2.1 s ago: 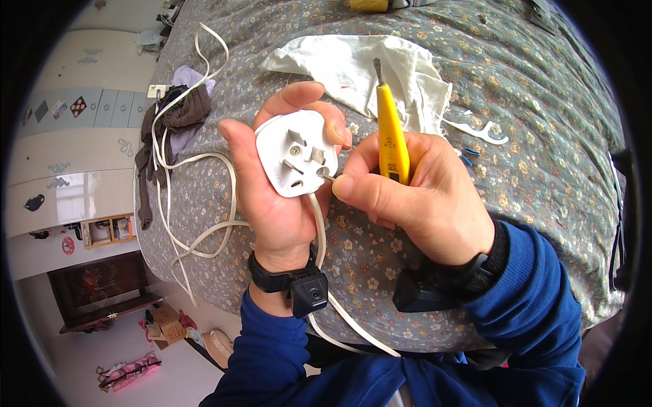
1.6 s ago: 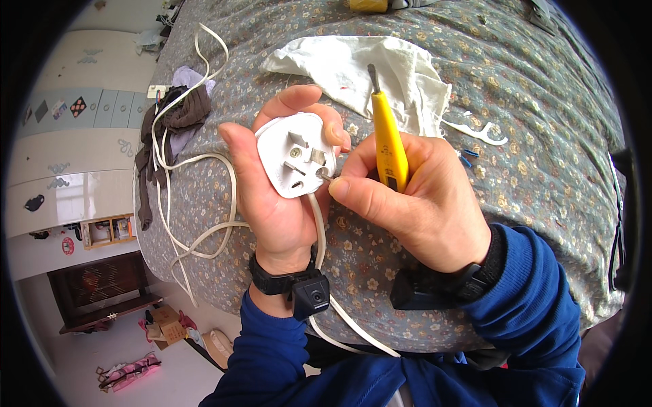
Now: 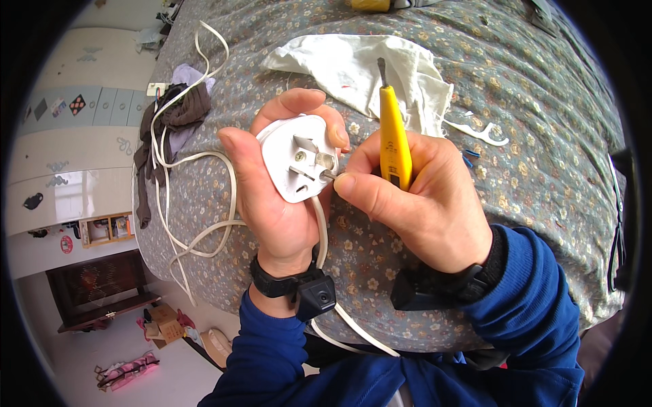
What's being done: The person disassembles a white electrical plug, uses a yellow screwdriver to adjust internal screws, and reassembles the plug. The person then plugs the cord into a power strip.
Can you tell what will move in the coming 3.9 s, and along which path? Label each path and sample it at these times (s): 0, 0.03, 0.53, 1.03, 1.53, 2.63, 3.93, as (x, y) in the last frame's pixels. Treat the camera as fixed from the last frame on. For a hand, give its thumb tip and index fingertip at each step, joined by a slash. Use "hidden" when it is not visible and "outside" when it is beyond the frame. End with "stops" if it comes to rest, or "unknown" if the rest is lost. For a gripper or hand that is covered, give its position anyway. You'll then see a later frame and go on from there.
white three-pin plug: (297, 158) (297, 158) (286, 150) (292, 155) (300, 159) (302, 161) (295, 158)
yellow tester screwdriver: (393, 132) (395, 131) (398, 127) (401, 131) (399, 136) (408, 134) (408, 129)
left hand: (196, 143)/(310, 94) (196, 144)/(310, 95) (203, 128)/(294, 87) (200, 137)/(299, 92) (201, 144)/(310, 94) (200, 149)/(306, 97) (202, 145)/(304, 96)
right hand: (338, 184)/(349, 183) (340, 182)/(350, 182) (338, 187)/(348, 184) (335, 199)/(345, 189) (335, 199)/(345, 189) (340, 191)/(351, 186) (336, 190)/(351, 186)

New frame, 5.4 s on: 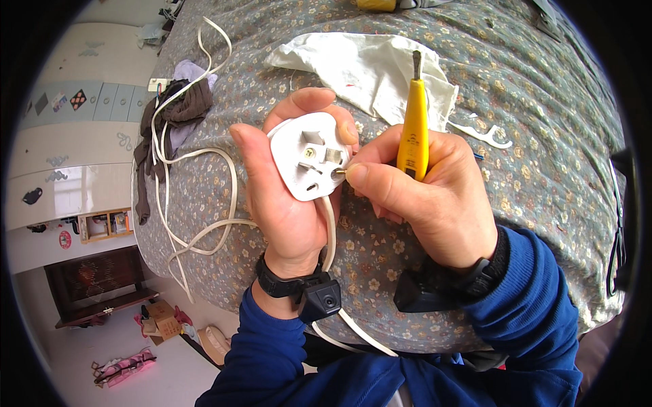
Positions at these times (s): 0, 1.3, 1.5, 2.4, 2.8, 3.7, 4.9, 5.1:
white three-pin plug: (310, 156) (306, 153) (302, 152) (320, 145) (350, 160) (332, 128) (469, 385) (455, 384)
yellow tester screwdriver: (415, 125) (428, 133) (450, 111) (465, 91) (418, 137) (492, 47) (496, 70) (496, 70)
small metal pin: (341, 171) (343, 170) (369, 135) hidden hidden hidden hidden hidden
left hand: (211, 137)/(320, 92) (214, 132)/(315, 93) (213, 130)/(313, 92) (239, 116)/(329, 82) (265, 117)/(348, 86) (289, 124)/(333, 71) outside/(484, 385) (456, 389)/(477, 353)
right hand: (351, 172)/(355, 176) (361, 172)/(363, 176) (383, 130)/(385, 139) (402, 152)/(405, 62) (376, 206)/(354, 118) (446, 93)/(474, 38) (503, 376)/(469, 348) (480, 388)/(447, 361)

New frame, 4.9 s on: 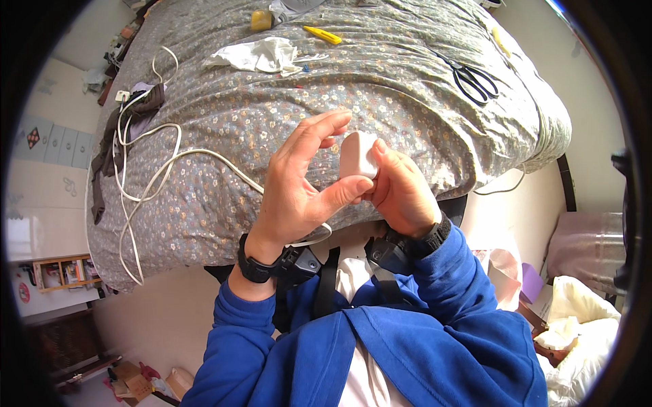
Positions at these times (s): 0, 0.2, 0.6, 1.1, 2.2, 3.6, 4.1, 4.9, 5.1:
white three-pin plug: (358, 158) (351, 171) (348, 163) (351, 163) (250, 49) (243, 61) (240, 60) (253, 63) (246, 74)
white power strip with blue sockets: (122, 97) (122, 97) (122, 97) (122, 97) (121, 99) (218, 76) (215, 76) (231, 76) (227, 93)
long white power cord: (179, 155) (179, 155) (179, 155) (179, 155) (179, 155) (167, 142) (167, 135) (151, 160) (172, 152)
left hand: (370, 184)/(346, 120) (342, 154)/(335, 121) (347, 168)/(333, 124) (369, 189)/(344, 135) (118, 105)/(117, 104) (242, 135)/(236, 112) (221, 114)/(213, 108) (169, 156)/(143, 160) (206, 183)/(165, 158)
right hand: (383, 141)/(347, 150) (368, 153)/(335, 164) (364, 150)/(333, 159) (374, 149)/(350, 148) (259, 32)/(245, 53) (230, 72)/(220, 67) (227, 74)/(217, 67) (239, 73)/(232, 75) (230, 87)/(235, 81)

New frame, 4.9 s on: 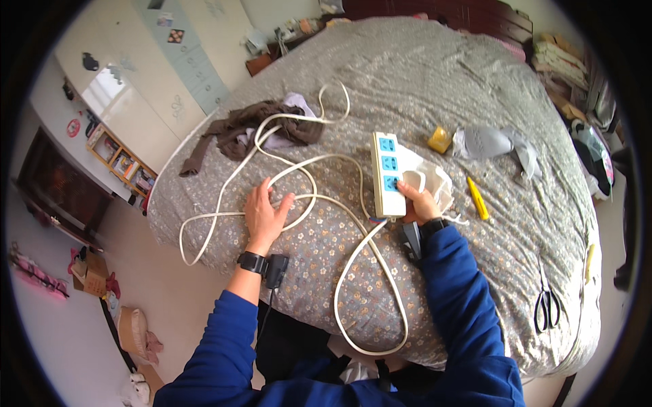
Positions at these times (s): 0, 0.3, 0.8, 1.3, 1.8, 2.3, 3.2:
white three-pin plug: (414, 181) (403, 187) (390, 202) (412, 276) (254, 95) (403, 65) hidden
white power strip with blue sockets: (388, 174) (389, 172) (379, 164) (357, 185) (117, 19) outside hidden
long white power cord: (275, 188) (301, 204) (299, 208) (273, 248) (139, 158) (230, 42) outside
left hand: (293, 197)/(267, 177) (310, 252)/(291, 201) (310, 246)/(292, 201) (279, 264)/(281, 249) (119, 185)/(123, 191) (210, 52)/(213, 53) unknown
right hand: (398, 182)/(390, 175) (386, 193)/(389, 183) (372, 210)/(383, 193) (381, 283)/(395, 264) (206, 117)/(235, 116) (353, 54)/(354, 74) unknown

